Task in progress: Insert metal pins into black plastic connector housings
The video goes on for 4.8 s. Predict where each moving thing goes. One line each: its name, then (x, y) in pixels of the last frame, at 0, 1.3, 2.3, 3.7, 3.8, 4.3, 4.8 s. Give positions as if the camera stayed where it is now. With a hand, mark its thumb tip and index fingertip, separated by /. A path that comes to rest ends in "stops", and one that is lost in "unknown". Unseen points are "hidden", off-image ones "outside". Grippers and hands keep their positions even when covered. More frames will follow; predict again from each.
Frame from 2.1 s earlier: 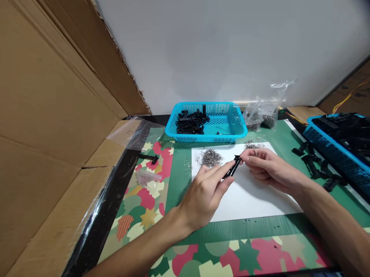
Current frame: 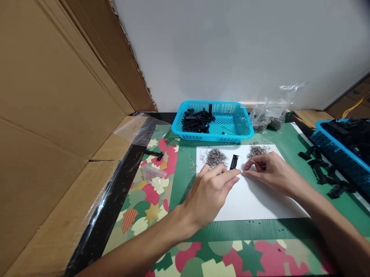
black plastic connector housing: (234, 163) (230, 161) (238, 180) (238, 181) (240, 180) (239, 181) (242, 181)
left hand: (237, 178)/(243, 173) (238, 175)/(240, 179) (241, 191)/(246, 182) (243, 189)/(242, 195) (244, 189)/(242, 195) (240, 190)/(242, 193) (238, 190)/(245, 193)
right hand: (239, 171)/(246, 175) (241, 174)/(240, 178) (248, 174)/(253, 180) (242, 174)/(248, 181) (243, 176)/(247, 179) (269, 146)/(249, 158) (254, 148)/(257, 177)

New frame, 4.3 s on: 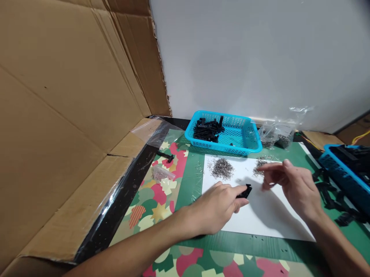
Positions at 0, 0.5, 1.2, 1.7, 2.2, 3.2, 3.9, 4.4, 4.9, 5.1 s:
black plastic connector housing: (245, 192) (249, 192) (249, 192) hidden hidden (225, 149) (232, 160) (229, 154) (232, 164) (233, 162)
left hand: (246, 201)/(248, 204) (245, 200)/(250, 205) (246, 198)/(249, 208) (219, 153)/(221, 155) (211, 149)/(210, 154) (227, 159)/(229, 166) (237, 167)/(235, 176) (234, 168)/(234, 174) (240, 177)/(236, 160) (238, 175)/(238, 167)
right hand: (278, 161)/(257, 170) (263, 161)/(263, 190) (257, 163)/(257, 190) (262, 155)/(245, 170) (217, 183)/(216, 183) (234, 173)/(235, 174) (239, 172)/(237, 173) (236, 170)/(236, 172) (247, 171)/(241, 173) (246, 173)/(237, 176)

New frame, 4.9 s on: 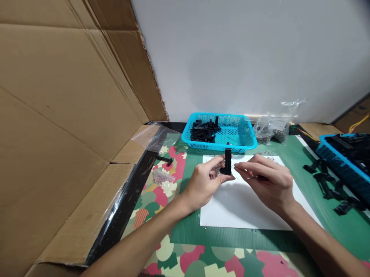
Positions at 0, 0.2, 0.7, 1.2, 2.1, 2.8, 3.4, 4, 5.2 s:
black plastic connector housing: (227, 162) (227, 161) (227, 162) (231, 168) (234, 178) (247, 190) (243, 191) (244, 188) hidden
left hand: (235, 175)/(231, 159) (233, 173)/(234, 165) (231, 176)/(234, 160) (235, 184)/(240, 176) (235, 183)/(232, 176) (239, 194)/(236, 195) (239, 195)/(236, 196) (238, 190)/(238, 192) (232, 193)/(245, 193)
right hand: (241, 168)/(235, 170) (241, 170)/(232, 174) (244, 168)/(233, 172) (241, 173)/(235, 177) (243, 173)/(237, 179) (253, 158)/(246, 183) (238, 158)/(245, 188) (250, 156)/(254, 186) (286, 149)/(286, 151)

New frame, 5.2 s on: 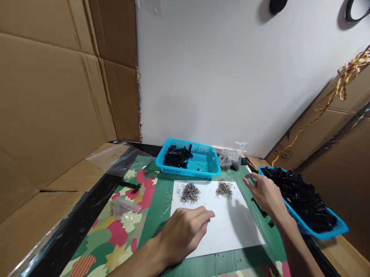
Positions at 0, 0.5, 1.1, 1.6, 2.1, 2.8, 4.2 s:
black plastic connector housing: (190, 148) (188, 152) (200, 165) (209, 196) (204, 189) (205, 209) (202, 216)
left hand: (204, 221)/(215, 220) (202, 231)/(214, 226) (197, 198)/(200, 189) (203, 200)/(203, 200) (198, 185)/(196, 187) (202, 187)/(206, 197) (204, 192)/(201, 199)
right hand: (243, 178)/(244, 180) (187, 151)/(189, 146) (206, 165)/(208, 164) (217, 194)/(215, 190) (208, 202)/(206, 204) (215, 195)/(214, 196) (207, 204)/(203, 205)

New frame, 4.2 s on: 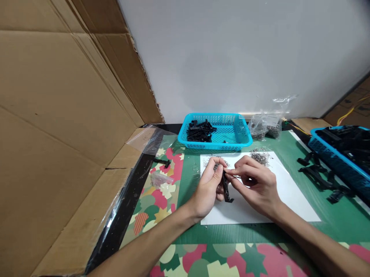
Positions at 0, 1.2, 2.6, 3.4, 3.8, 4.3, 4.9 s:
black plastic connector housing: (226, 189) (234, 172) (238, 190) (235, 167) (227, 164) (228, 164) (231, 162)
left hand: (227, 164)/(225, 170) (232, 175)/(230, 169) (240, 193)/(238, 195) (229, 170)/(224, 172) (224, 163)/(217, 162) (231, 171)/(233, 169) (230, 176)/(236, 176)
right hand: (231, 176)/(227, 177) (241, 174)/(242, 175) (238, 158)/(243, 187) (281, 135)/(282, 161) (253, 168)/(255, 171) (259, 172)/(256, 175) (257, 164)/(257, 169)

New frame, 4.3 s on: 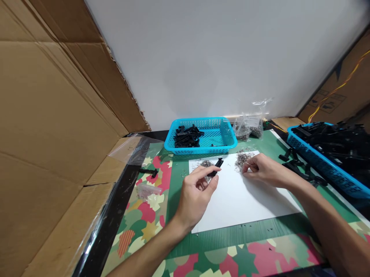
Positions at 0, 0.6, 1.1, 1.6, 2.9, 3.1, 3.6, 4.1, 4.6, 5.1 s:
black plastic connector housing: (215, 168) (218, 166) (218, 169) (216, 167) (224, 182) (224, 183) (226, 182) (225, 183) (222, 182) (220, 172)
left hand: (218, 176)/(221, 173) (218, 181)/(224, 180) (223, 182)/(223, 182) (218, 176)/(220, 182) (225, 187)/(229, 184) (226, 187)/(230, 185) (226, 189)/(230, 188) (227, 189)/(229, 190) (226, 187)/(227, 177) (222, 183)/(230, 185)
right hand: (246, 173)/(244, 176) (244, 165)/(245, 170) (228, 182)/(229, 186) (220, 180)/(221, 184) (233, 176)/(233, 181) (233, 176)/(234, 181) (231, 176)/(235, 183) (232, 178)/(232, 183) (235, 179)/(237, 183) (233, 183)/(234, 187)

